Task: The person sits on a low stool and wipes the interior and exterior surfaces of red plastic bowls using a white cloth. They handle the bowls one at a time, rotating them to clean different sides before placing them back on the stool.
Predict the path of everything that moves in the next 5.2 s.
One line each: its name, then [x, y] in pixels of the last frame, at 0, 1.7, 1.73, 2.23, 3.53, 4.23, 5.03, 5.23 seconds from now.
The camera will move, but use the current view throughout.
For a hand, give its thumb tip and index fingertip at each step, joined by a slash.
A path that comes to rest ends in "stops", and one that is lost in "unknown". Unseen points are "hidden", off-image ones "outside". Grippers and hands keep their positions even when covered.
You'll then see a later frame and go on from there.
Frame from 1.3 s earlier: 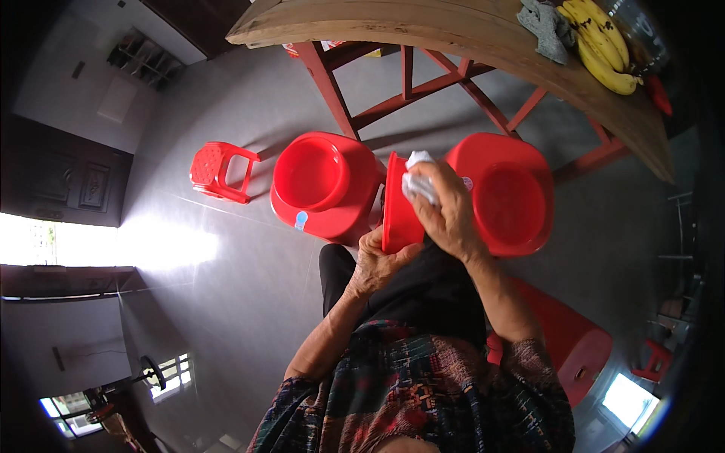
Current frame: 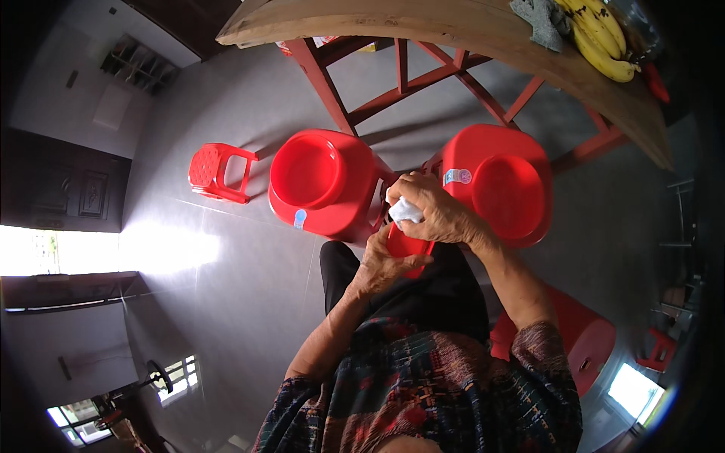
white cloth: [406, 211] [410, 209] [408, 214] [409, 201] [403, 190] [418, 216] [386, 246] [369, 245]
red plastic bowl: [410, 240] [416, 251] [415, 253] [404, 235] [392, 226] [373, 215] [386, 212] [390, 200]
left hand: [425, 258]/[419, 232] [427, 276]/[421, 259] [427, 273]/[421, 255] [424, 268]/[411, 239] [388, 242]/[379, 211] [355, 230]/[350, 203] [360, 228]/[361, 210] [359, 225]/[377, 228]
right hand: [404, 224]/[396, 201] [409, 222]/[401, 206] [408, 226]/[399, 209] [406, 205]/[411, 186] [412, 199]/[414, 168] [425, 228]/[422, 199] [402, 258]/[388, 226] [385, 255]/[373, 227]

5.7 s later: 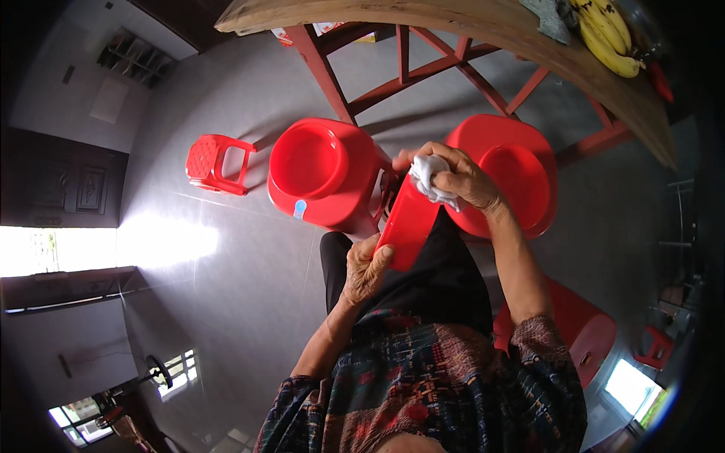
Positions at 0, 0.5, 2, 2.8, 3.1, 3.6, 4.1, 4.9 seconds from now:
white cloth: [431, 179] [371, 245] [437, 175] [413, 188] [430, 162] [380, 240] [431, 186] [429, 163]
red plastic bowl: [409, 221] [411, 187] [414, 223] [396, 219] [406, 213] [400, 188] [412, 227] [403, 216]
left hand: [392, 244]/[397, 242] [409, 251]/[400, 233] [423, 278]/[416, 257] [413, 257]/[405, 228] [416, 263]/[409, 236] [410, 247]/[401, 223] [420, 278]/[414, 246] [407, 267]/[397, 240]
right hand: [429, 182]/[411, 165] [386, 250]/[374, 227] [437, 182]/[423, 163] [408, 191]/[408, 167] [429, 152]/[419, 155] [385, 248]/[380, 217] [429, 191]/[416, 176] [425, 157]/[419, 159]

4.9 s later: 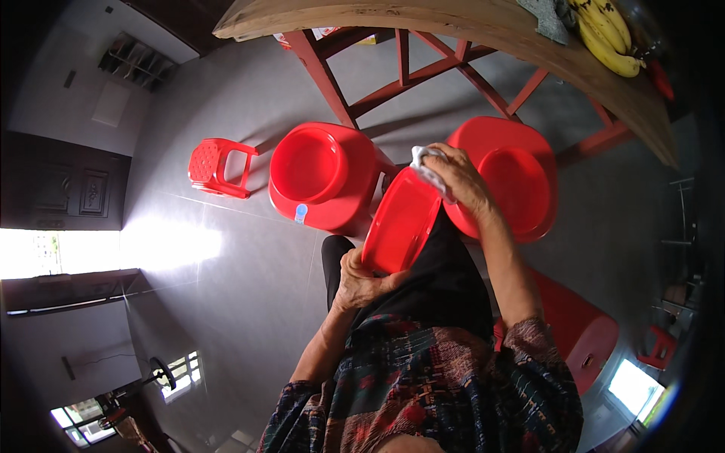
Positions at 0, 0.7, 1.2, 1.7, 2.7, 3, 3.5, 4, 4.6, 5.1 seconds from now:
white cloth: [428, 168] [408, 167] [414, 165] [419, 164] [424, 158] [374, 225] [417, 160] [391, 221] [447, 171] [394, 216]
red plastic bowl: [402, 221] [391, 220] [384, 189] [391, 223] [389, 203] [383, 187] [397, 208] [378, 181] [393, 209] [366, 172]
left hand: [406, 272]/[396, 245] [391, 261]/[379, 228] [351, 222]/[357, 203] [332, 229]/[355, 209] [391, 221]/[385, 204] [373, 217]/[362, 194] [385, 215]/[399, 231] [322, 191]/[352, 174] [354, 216]/[380, 217] [369, 199]/[376, 192]
right hand: [424, 161]/[418, 163] [410, 157]/[404, 146] [377, 235]/[371, 204] [424, 147]/[401, 147] [423, 166]/[420, 141] [376, 248]/[369, 220] [416, 151]/[410, 149] [397, 230]/[397, 205] [455, 164]/[440, 152] [407, 225]/[394, 201]

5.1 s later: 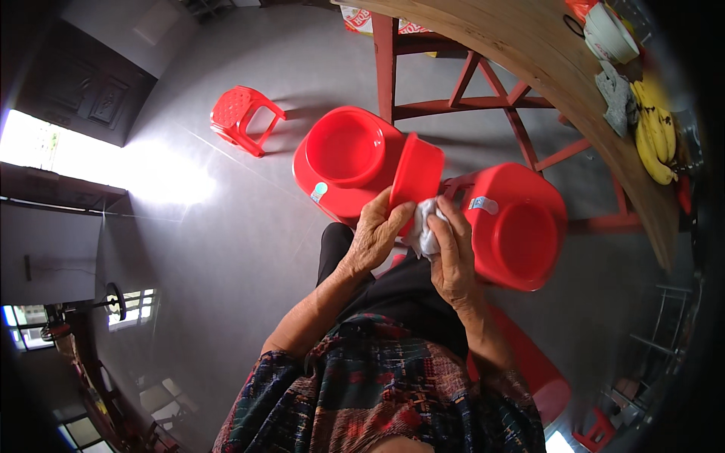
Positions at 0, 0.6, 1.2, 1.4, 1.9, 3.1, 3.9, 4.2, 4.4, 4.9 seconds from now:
white cloth: [426, 226] [427, 267] [430, 262] [434, 267] [488, 310] [537, 293] [543, 299] [559, 309] [552, 300] [485, 185]
red plastic bowl: [417, 177] [340, 144] stops
red plastic bowl: [526, 239] [526, 239] [526, 239] [526, 239] [526, 239] [530, 246] [536, 249] [552, 255] [536, 240] [465, 212]
left hand: [408, 202]/[414, 198] [360, 172]/[360, 168] [362, 177]/[363, 162] [358, 180]/[361, 162] [481, 224]/[473, 216] [499, 231]/[494, 225] [506, 228]/[499, 221] [517, 238]/[513, 227] [497, 238]/[499, 207] [428, 217]/[424, 188]
right hand: [433, 239]/[433, 213] [442, 268]/[438, 246] [446, 271]/[442, 245] [448, 271]/[445, 250] [495, 294]/[496, 296] [544, 270]/[544, 271] [549, 276]/[550, 276] [570, 283]/[570, 285] [563, 270]/[563, 275] [477, 205]/[485, 189]

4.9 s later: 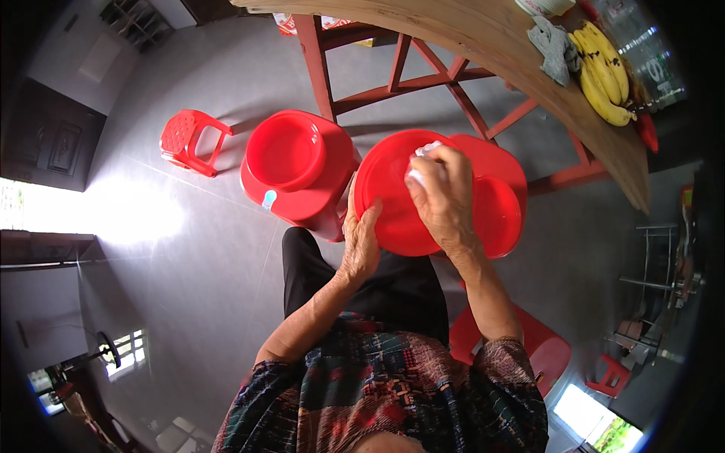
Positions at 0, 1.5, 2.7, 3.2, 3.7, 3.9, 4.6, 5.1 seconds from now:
white cloth: [421, 162] hidden hidden [357, 213] [395, 214] [402, 164] [344, 177] [356, 185]
red plastic bowl: [408, 193] [389, 187] [383, 193] [379, 183] [380, 204] stops
left hand: [373, 205]/[366, 177] [357, 189]/[342, 159] [350, 196]/[331, 165] [336, 195]/[330, 175] [337, 201]/[339, 185] [350, 216]/[345, 184] [350, 217]/[345, 188] [324, 207]/[347, 188]
right hand: [418, 183]/[422, 165] [403, 219]/[397, 198] [410, 230]/[394, 212] [361, 229]/[353, 215] [404, 216]/[398, 198] [400, 177]/[402, 151] [347, 199]/[338, 174] [352, 200]/[349, 178]

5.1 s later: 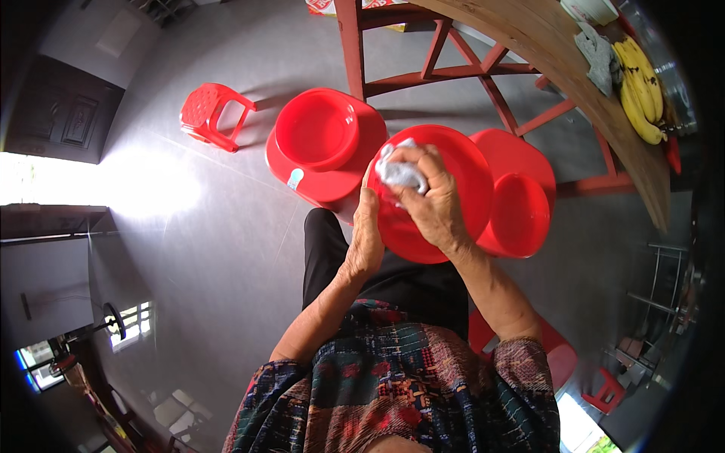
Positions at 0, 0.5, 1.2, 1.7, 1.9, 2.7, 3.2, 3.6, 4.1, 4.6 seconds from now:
white cloth: [400, 170] [384, 178] [431, 142] [475, 183] [436, 237] [391, 239] [371, 182] [410, 255] [411, 246] [437, 158]
red plastic bowl: [431, 194] [434, 189] [436, 202] [428, 197] [430, 200] [423, 189] [419, 179] [408, 187] [414, 186] [421, 192]
left hand: [363, 190]/[385, 172] [351, 184]/[384, 173] [385, 188]/[387, 167] [383, 183]/[380, 161] [381, 187]/[380, 165] [341, 185]/[377, 178] [329, 185]/[371, 176] [345, 180]/[362, 169] [362, 180]/[362, 160] [366, 182]/[377, 168]
right hand: [394, 185]/[393, 162] [381, 198]/[373, 177] [430, 167]/[426, 155] [463, 219]/[465, 215] [443, 236]/[436, 218] [397, 257]/[379, 222] [368, 196]/[370, 172] [416, 255]/[407, 241] [414, 244]/[414, 231] [423, 189]/[426, 169]

